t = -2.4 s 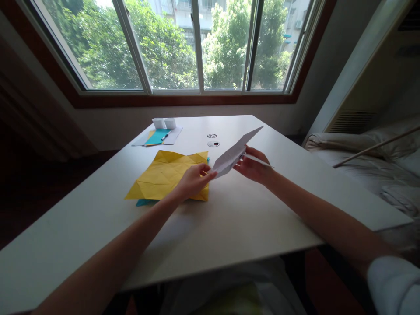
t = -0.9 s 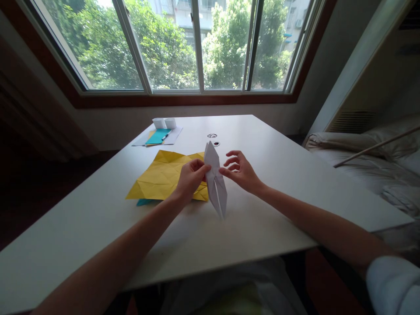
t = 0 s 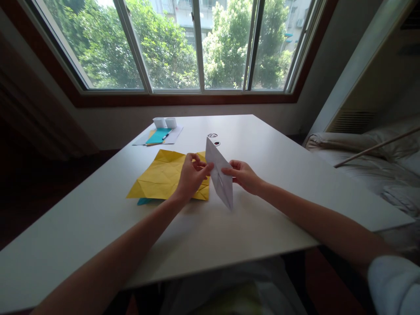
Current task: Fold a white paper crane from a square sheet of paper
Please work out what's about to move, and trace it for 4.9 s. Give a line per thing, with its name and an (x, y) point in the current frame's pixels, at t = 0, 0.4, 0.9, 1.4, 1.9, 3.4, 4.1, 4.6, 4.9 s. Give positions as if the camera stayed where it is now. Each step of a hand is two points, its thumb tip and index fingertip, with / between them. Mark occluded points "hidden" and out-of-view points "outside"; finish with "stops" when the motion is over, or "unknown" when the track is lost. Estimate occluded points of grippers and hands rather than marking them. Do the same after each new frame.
left hand: (216, 164)/(205, 162) (220, 173)/(212, 175) (216, 169)/(214, 166) (218, 169)/(210, 170) (216, 166)/(207, 168) (216, 170)/(212, 165) (210, 167)/(210, 169) (205, 164)/(204, 166) (208, 162)/(206, 164)
right hand: (222, 170)/(226, 170) (223, 167)/(230, 170) (226, 165)/(224, 162) (228, 165)/(220, 162) (226, 165)/(227, 161) (225, 166)/(224, 162) (227, 163)/(226, 159) (230, 158)/(229, 155) (226, 165)/(225, 159)

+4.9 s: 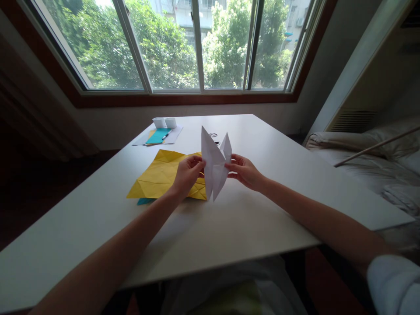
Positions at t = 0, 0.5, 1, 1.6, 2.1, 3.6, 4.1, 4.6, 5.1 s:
white square paper sheet: (215, 164) (216, 163) (220, 171) (214, 158) (219, 159) (223, 166) (223, 159) (222, 159) (221, 167)
left hand: (208, 162)/(205, 163) (198, 157)/(196, 157) (209, 161)/(205, 160) (204, 164)/(195, 153) (206, 166)/(199, 155) (210, 168)/(211, 161) (203, 164)/(204, 159) (209, 168)/(207, 154) (214, 180)/(208, 151)
right hand: (225, 164)/(224, 159) (231, 160)/(230, 156) (227, 160)/(227, 161) (243, 150)/(237, 147) (239, 148)/(243, 150) (241, 170)/(234, 170) (243, 161)/(239, 163) (253, 158)/(249, 161) (241, 178)/(233, 168)

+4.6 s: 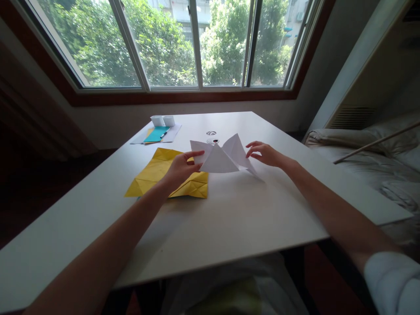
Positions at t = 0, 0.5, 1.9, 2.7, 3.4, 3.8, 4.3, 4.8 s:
white square paper sheet: (220, 157) (219, 164) (198, 152) (177, 172) (146, 170) (129, 168) (127, 170) (119, 170)
creased yellow paper sheet: (162, 173) (162, 173) (162, 173) (162, 173) (139, 185) (128, 190) (117, 192) (117, 192)
creased teal paper sheet: (139, 200) (139, 200) (139, 200) hidden hidden (163, 156) stops
left hand: (206, 166)/(204, 152) (212, 178)/(205, 149) unknown
right hand: (252, 155)/(248, 159) (240, 175)/(232, 166) (227, 156)/(221, 150) (205, 174)/(201, 169) (205, 174)/(202, 167) (213, 170)/(210, 163) (235, 163)/(232, 157) (228, 175)/(226, 163)

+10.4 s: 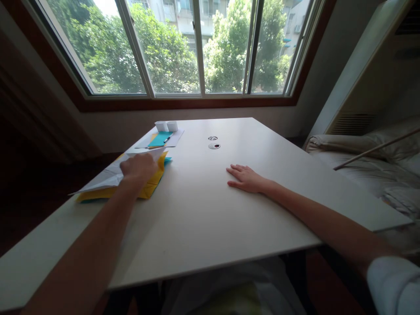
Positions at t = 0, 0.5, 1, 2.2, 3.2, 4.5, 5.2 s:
white square paper sheet: (121, 171) (186, 155) (213, 174) (218, 178) (219, 184) (220, 195) (221, 208)
left hand: (157, 158)/(150, 161) (195, 164)/(193, 166) (220, 183)/(215, 184) unknown
right hand: (228, 184)/(227, 169) (233, 172)/(231, 162) (235, 175)/(229, 171) (225, 193)/(219, 177) (235, 183)/(238, 177) unknown

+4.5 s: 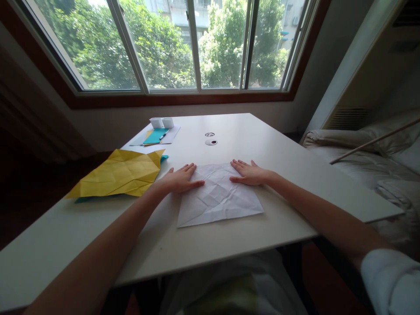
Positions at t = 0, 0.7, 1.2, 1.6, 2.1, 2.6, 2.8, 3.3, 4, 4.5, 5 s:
white square paper sheet: (217, 191) (218, 204) (218, 204) (218, 204) (218, 204) (223, 205) (221, 190) (216, 179) stops
left hand: (204, 182)/(197, 166) (213, 178)/(214, 170) (200, 184)/(203, 173) (190, 179)/(187, 180) (189, 172)/(181, 175) (214, 196)/(221, 186) (209, 185)/(214, 177) (208, 181)/(208, 174) (202, 177)/(202, 166) (196, 174)/(193, 166) (194, 167)/(192, 163)

